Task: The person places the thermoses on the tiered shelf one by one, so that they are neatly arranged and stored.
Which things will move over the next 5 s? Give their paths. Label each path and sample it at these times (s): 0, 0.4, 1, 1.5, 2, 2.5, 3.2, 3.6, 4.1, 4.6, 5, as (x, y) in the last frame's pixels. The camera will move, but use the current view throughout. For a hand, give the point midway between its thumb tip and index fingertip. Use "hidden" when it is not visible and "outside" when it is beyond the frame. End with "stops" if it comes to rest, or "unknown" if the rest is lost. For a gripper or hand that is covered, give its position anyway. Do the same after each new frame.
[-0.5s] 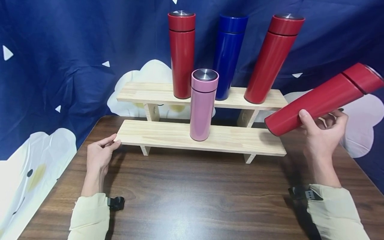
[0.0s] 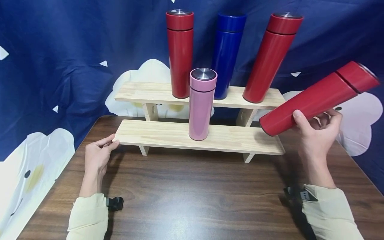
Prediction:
red thermos with silver top: (319, 99) (309, 99) (294, 99) (282, 99) (273, 100) (263, 102) (252, 103) (247, 103) (245, 103) (243, 103) (241, 104)
right hand: (312, 109) (303, 109) (290, 108) (282, 107) (273, 108) (264, 108) (254, 108) (251, 108) (248, 108) stops

